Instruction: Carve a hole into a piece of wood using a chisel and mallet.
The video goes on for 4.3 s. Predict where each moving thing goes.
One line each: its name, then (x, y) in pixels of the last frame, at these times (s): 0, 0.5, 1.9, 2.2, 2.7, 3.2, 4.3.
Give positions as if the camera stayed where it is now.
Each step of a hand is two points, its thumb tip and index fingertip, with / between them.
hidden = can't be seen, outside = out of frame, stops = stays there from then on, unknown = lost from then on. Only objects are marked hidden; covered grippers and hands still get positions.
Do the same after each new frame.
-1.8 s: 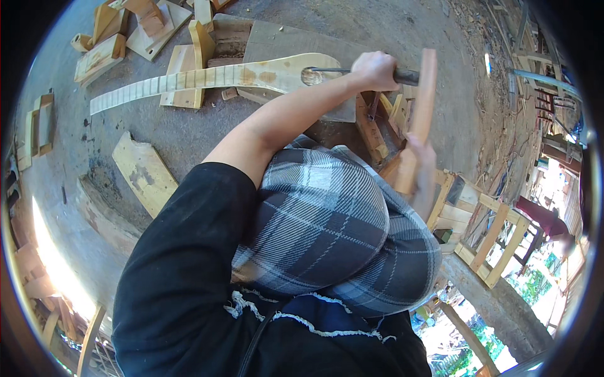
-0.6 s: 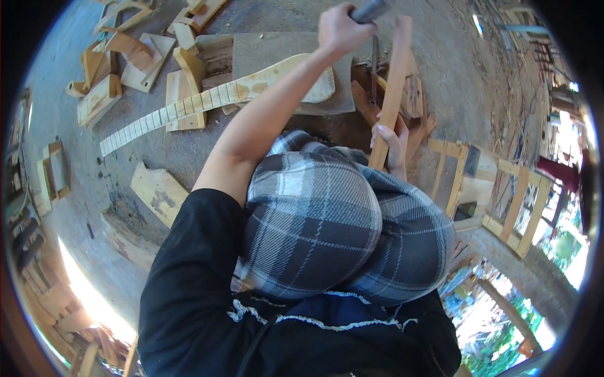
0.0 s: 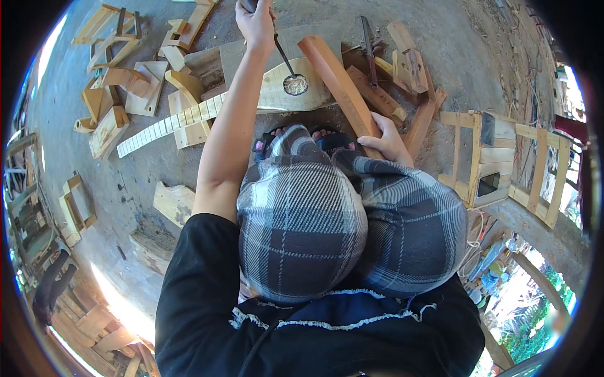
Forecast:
dark-handled chisel: (269, 33) (226, 38) (190, 147) (223, 29) (291, 39) (345, 105) (353, 92)
wooden beam mallet: (344, 94) (340, 100) (363, 91) (360, 88) (359, 89) (365, 86) (450, 133)
left hand: outside/(259, 2) (201, 21)/(198, 27) (187, 123)/(185, 130) (244, 26)/(235, 19) (321, 44)/(317, 30) (354, 112)/(348, 101) (366, 110)/(358, 93)
right hand: (360, 142)/(360, 116) (372, 150)/(367, 131) (378, 133)/(378, 116) (376, 131)/(374, 117) (376, 140)/(377, 120) (379, 134)/(374, 119) (428, 142)/(443, 114)

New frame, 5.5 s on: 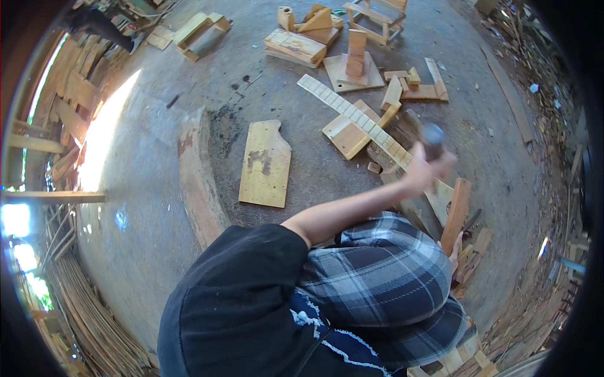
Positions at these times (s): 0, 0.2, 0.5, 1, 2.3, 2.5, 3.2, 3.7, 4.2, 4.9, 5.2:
dark-handled chisel: (432, 151) (353, 119) (274, 156) (260, 161) (361, 28) (353, 20) outside (248, 83) (310, 121) (263, 120) (270, 117)
wooden beam mallet: (456, 217) (457, 213) (455, 217) (452, 213) (440, 239) (440, 238) (454, 213) (455, 216) stops
small slatted wooden chair frame: (376, 19) (376, 19) (376, 19) (376, 19) (376, 19) (373, 11) (332, 6) (243, 53) (283, 78) (293, 84) (297, 87)
left hand: (449, 159)/(441, 154) (366, 128)/(362, 127) (285, 155)/(282, 163) (270, 157)/(266, 163) (366, 13)/(365, 16) (358, 7)/(356, 8) outside (246, 68)/(247, 73) (310, 103)/(306, 108) (280, 108)/(275, 112) (282, 106)/(276, 113)
right hand: (442, 245)/(464, 233) (443, 244)/(466, 233) (439, 245)/(462, 233) (436, 243)/(461, 231) (428, 266)/(452, 254) (427, 265)/(451, 253) (441, 243)/(463, 229) (441, 248)/(463, 237) (441, 244)/(464, 236) stops

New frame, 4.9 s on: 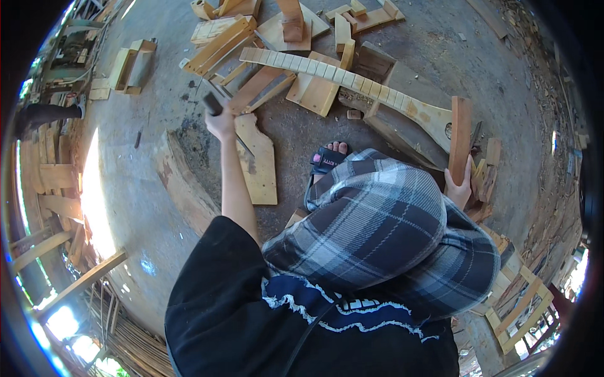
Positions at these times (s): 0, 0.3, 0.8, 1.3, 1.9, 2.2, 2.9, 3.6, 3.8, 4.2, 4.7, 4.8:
dark-handled chisel: (221, 118) (228, 110) (248, 122) (250, 123) (233, 168) (233, 177) (236, 185) (201, 130) (213, 90) (225, 59) (242, 138) (252, 134)
wooden beam mallet: (461, 139) (460, 141) (461, 140) (461, 141) (462, 140) (464, 139) (370, 90) (367, 54) (366, 60) (367, 64) (356, 74) (357, 75)
guitar-shaped wooden workpiece: (363, 86) (363, 86) (363, 86) (363, 86) (363, 86) (363, 86) (357, 87) (362, 51) (370, 57) (367, 62) (361, 73) (362, 75)
small slatted wooden chair frame: (236, 68) (242, 68) (248, 70) (248, 68) (226, 53) stops
stained yellow notched board: (257, 162) (257, 162) (257, 162) (257, 162) (257, 162) (261, 161) (262, 166) (242, 112) (255, 84) (261, 77) (256, 77) (265, 81)
left hand: (233, 98)/(229, 104) (234, 95)/(232, 104) (257, 103)/(249, 115) (254, 104)/(254, 113) (246, 172)/(231, 174) (247, 167)/(241, 172) (249, 181)/(243, 180) (217, 126)/(214, 122) (231, 90)/(226, 85) (234, 63)/(220, 61) (235, 113)/(237, 121) (248, 111)/(248, 119)
right hand: (450, 172)/(472, 157) (449, 171)/(471, 156) (449, 171)/(471, 156) (449, 171)/(471, 158) (449, 169)/(471, 156) (448, 170)/(470, 158) (385, 122)/(386, 97) (380, 93)/(382, 74) (383, 98)/(385, 81) (381, 104)/(383, 82) (372, 108)/(377, 85) (373, 111)/(377, 89)

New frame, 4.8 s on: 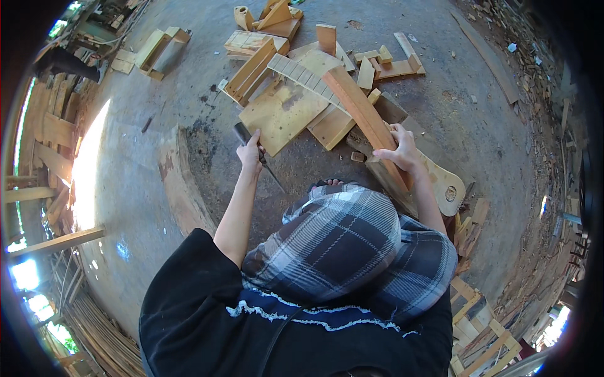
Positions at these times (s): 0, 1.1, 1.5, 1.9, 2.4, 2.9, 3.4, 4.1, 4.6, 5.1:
dark-handled chisel: (258, 154) (247, 156) (460, 133) (477, 261) (466, 237) (466, 235) (471, 229) (480, 216) (475, 218) (472, 218)
wooden beam mallet: (368, 121) (400, 135) (469, 233) (504, 246) (510, 256) (494, 270) (492, 299) (487, 303) (479, 265) (483, 290)
guitar-shaped wooden workpiece: (373, 121) (377, 139) (402, 152) stops
stained yellow notched board: (283, 107) (285, 90) stops
left hand: (259, 131)/(257, 139) (247, 135)/(248, 145) (482, 155)/(478, 141) (475, 265)/(484, 267) (469, 246)/(478, 248) (465, 240)/(481, 245) (472, 240)/(487, 242) (487, 228)/(495, 222) (482, 231)/(489, 225) (479, 230)/(485, 224)
right hand: (376, 157)/(384, 137) (401, 171)/(412, 149) (452, 249)/(455, 248) (493, 257)/(497, 256) (491, 263)/(495, 262) (472, 274)/(480, 274) (470, 306)/(479, 306) (473, 297)/(473, 291) (464, 279)/(461, 279) (468, 288)/(464, 286)

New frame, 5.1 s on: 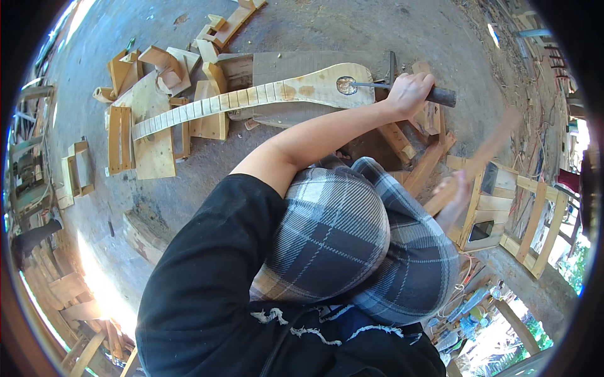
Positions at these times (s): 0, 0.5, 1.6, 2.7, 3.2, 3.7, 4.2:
dark-handled chisel: (408, 91) (407, 93) (397, 91) (402, 92) (395, 82) (398, 80) (393, 73)
wooden beam mallet: (477, 162) (480, 176) (475, 167) (465, 158) (438, 135) (455, 138) (491, 161)
left hand: (427, 98)/(428, 87) (422, 100)/(424, 91) (412, 97)/(416, 88) (415, 98)/(429, 93) (415, 87)/(417, 80) (412, 83)/(414, 76) (411, 77)/(409, 71)
right hand: (456, 171)/(452, 170) (458, 176)/(455, 175) (457, 173)/(449, 171) (449, 176)/(447, 174) (439, 159)/(440, 160) (450, 147)/(446, 153) (484, 156)/(473, 153)

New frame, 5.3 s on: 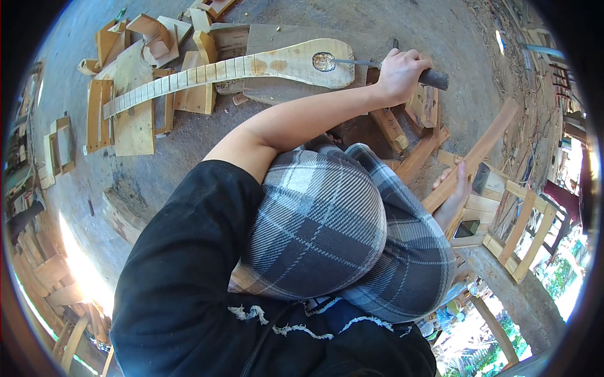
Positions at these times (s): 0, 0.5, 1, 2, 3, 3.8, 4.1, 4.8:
dark-handled chisel: (401, 71) (398, 70) (396, 74) (395, 75) (391, 75) (386, 75) stops
wooden beam mallet: (475, 156) (479, 152) (457, 143) (468, 150) (429, 125) (423, 127) (471, 173) (454, 148)
left hand: (416, 78)/(428, 70) (418, 80)/(429, 71) (417, 84)/(425, 75) (415, 90)/(423, 78) (412, 91)/(419, 82) (408, 89)/(416, 79) (409, 92)/(416, 82) (402, 89)/(408, 79)
right hand: (465, 164)/(457, 161) (462, 168)/(461, 163) (436, 156)/(433, 155) (441, 164)/(443, 158) (417, 159)/(420, 157) (408, 160)/(414, 160) (433, 169)/(433, 160) (424, 160)/(420, 157)

